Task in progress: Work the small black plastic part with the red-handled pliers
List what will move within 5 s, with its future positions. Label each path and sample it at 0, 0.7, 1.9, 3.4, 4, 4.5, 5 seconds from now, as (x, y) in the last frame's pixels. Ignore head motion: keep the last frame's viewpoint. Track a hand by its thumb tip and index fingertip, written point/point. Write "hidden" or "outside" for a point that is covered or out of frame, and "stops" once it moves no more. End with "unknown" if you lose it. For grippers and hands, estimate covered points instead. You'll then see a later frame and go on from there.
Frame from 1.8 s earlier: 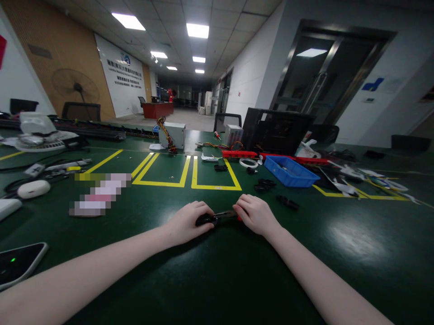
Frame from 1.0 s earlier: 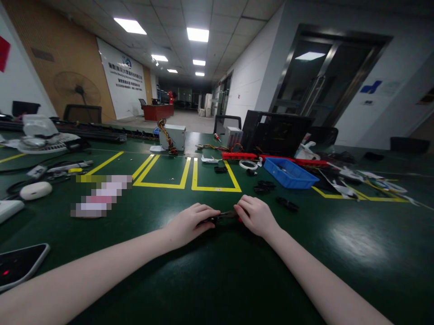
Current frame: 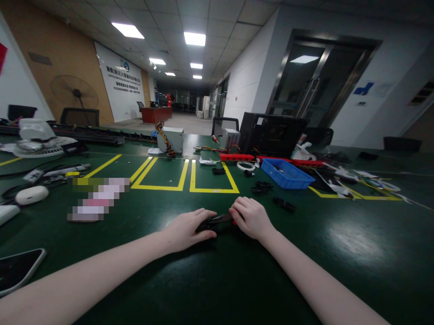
red-handled needle-nose pliers: (229, 218) (229, 217) (231, 216) (236, 210) (233, 212) stops
small black plastic part: (210, 225) (210, 227) (208, 222) (204, 220) stops
left hand: (215, 234)/(218, 216) (213, 235)/(217, 221) (211, 227)/(217, 214) stops
right hand: (231, 208)/(233, 214) (230, 208)/(233, 215) (229, 227)/(227, 206) (242, 211)/(238, 200) (237, 215)/(236, 206) stops

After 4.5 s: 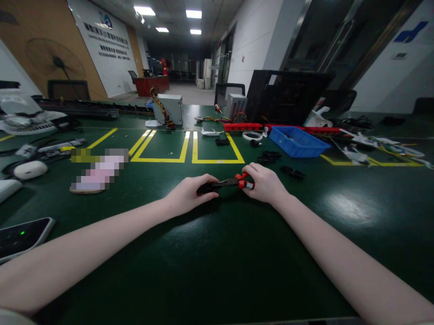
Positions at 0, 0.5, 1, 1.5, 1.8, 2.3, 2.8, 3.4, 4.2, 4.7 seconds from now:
red-handled needle-nose pliers: (239, 182) (240, 182) (240, 182) (240, 181) (241, 180) (241, 179) (239, 180) (244, 175) (242, 178) (240, 178)
left hand: (216, 195)/(220, 184) (216, 196)/(220, 185) (217, 196)/(220, 185) (217, 196)/(221, 185) (217, 193)/(220, 183) (215, 194)/(222, 175) (215, 195)/(221, 177) (218, 197)/(218, 170) (218, 208)/(220, 175) (219, 206)/(219, 185)
right hand: (243, 184)/(242, 176) (244, 183)/(243, 175) (245, 182)/(244, 174) (245, 181)/(242, 173) (245, 181)/(241, 174) (245, 181)/(244, 174) (243, 180)/(243, 172) (243, 178)/(245, 164) (245, 171)/(245, 172) (242, 173)/(244, 174)

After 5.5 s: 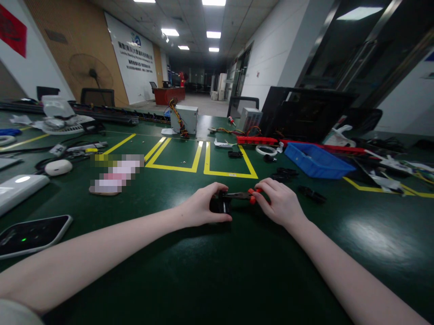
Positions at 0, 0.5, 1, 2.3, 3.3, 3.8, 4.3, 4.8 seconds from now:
red-handled needle-nose pliers: (250, 196) (251, 197) (251, 195) (250, 195) (253, 193) (254, 191) (255, 191) (233, 196)
left hand: (230, 219)/(231, 190) (231, 223)/(232, 195) (230, 222)/(234, 193) (231, 219)/(232, 194) (231, 215)/(231, 189) (229, 222)/(230, 198) (222, 190)/(231, 173) (245, 200)/(245, 203)
right hand: (253, 191)/(254, 192) (254, 192)/(255, 192) (259, 189)/(254, 192) (254, 192)/(253, 192) (259, 189)/(256, 186) (261, 188)/(258, 184) (263, 187)/(261, 185) (239, 192)/(240, 195)

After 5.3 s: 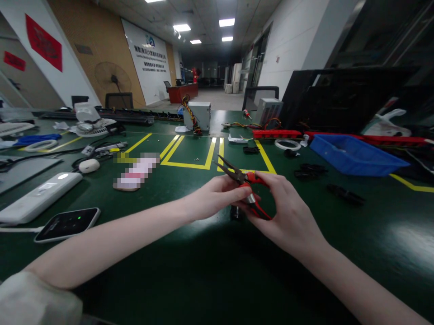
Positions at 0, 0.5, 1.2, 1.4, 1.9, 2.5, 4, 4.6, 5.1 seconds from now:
red-handled needle-nose pliers: (246, 183) (254, 188) (285, 187) (290, 184) (379, 161) outside (279, 216) (267, 212) (267, 214)
small black plastic part: (236, 212) (236, 212) (244, 208) (243, 205) (252, 199) (301, 179) (293, 173) stops
small black plastic part: (346, 195) (346, 195) (346, 195) (346, 195) (346, 195) (346, 195) (231, 212) (230, 212) (230, 215)
left hand: (256, 191)/(258, 189) (213, 221)/(214, 211) (238, 211)/(241, 204) (241, 206)/(245, 198) (253, 211)/(262, 191) (297, 186)/(298, 174) (223, 213)/(230, 208) (221, 212)/(229, 208) (225, 217)/(228, 216)
right hand: (249, 206)/(253, 175) (271, 197)/(264, 178) (298, 198)/(295, 175) (304, 197)/(303, 173) (372, 176)/(410, 141) outside (292, 220)/(289, 194) (278, 218)/(273, 192) (275, 222)/(269, 198)

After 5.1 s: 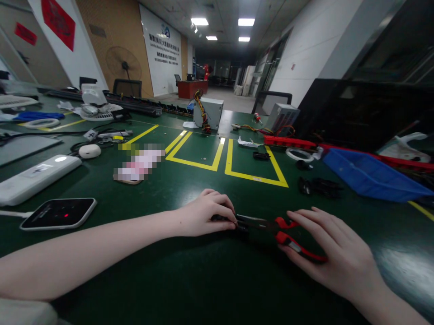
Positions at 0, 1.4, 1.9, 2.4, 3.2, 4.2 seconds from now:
left hand: (232, 227)/(236, 227) (234, 243)/(250, 225) unknown
right hand: (288, 240)/(286, 213) (283, 241)/(280, 221) (284, 242)/(281, 221) (284, 242)/(283, 222) (287, 245)/(284, 224) (280, 244)/(276, 222)

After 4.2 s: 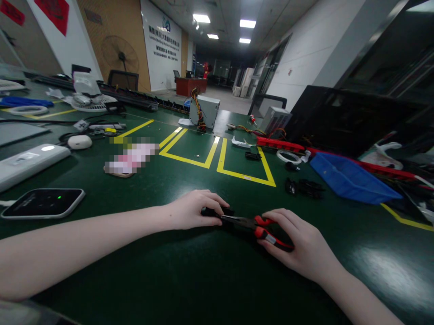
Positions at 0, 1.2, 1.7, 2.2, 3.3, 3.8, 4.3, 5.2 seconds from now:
red-handled needle-nose pliers: (258, 227) (262, 228) (265, 218) (278, 225) (237, 196) (272, 194) (258, 222) (255, 218)
small black plastic part: (218, 215) (219, 216) (224, 217) (222, 221) (223, 227) (222, 222) (219, 220) (217, 221)
left hand: (220, 223)/(224, 220) (220, 225)/(223, 222) (217, 220)/(226, 221) (212, 219)/(227, 223) (235, 205)/(243, 198) (233, 246)/(234, 194) (224, 236)/(232, 199) (228, 234)/(236, 198)
right hand: (263, 237)/(261, 216) (267, 238)/(265, 220) (270, 226)/(268, 202) (281, 223)/(272, 210) (235, 196)/(242, 178) (261, 200)/(271, 180) (271, 216)/(261, 208) (267, 210)/(257, 199)

